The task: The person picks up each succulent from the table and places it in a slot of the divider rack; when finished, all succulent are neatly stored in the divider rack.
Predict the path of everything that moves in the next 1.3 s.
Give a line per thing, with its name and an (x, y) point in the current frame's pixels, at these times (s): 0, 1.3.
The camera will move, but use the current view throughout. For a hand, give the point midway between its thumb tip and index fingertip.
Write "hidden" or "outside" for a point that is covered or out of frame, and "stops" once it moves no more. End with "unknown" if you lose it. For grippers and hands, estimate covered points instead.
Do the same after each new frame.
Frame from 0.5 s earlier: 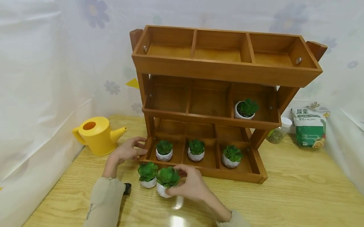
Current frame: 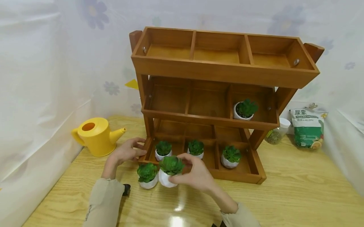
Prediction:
green succulent in white pot: (170, 172) (200, 101)
right hand: (172, 169) (203, 100)

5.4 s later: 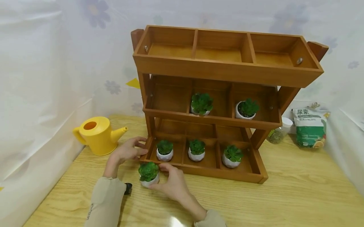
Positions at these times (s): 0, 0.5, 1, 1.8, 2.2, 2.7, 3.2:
green succulent in white pot: (149, 175) (150, 173) (151, 176) (154, 168) (161, 136) (164, 98) (163, 94)
right hand: (154, 176) (150, 174) (152, 177) (155, 166) (163, 134) (168, 96) (165, 86)

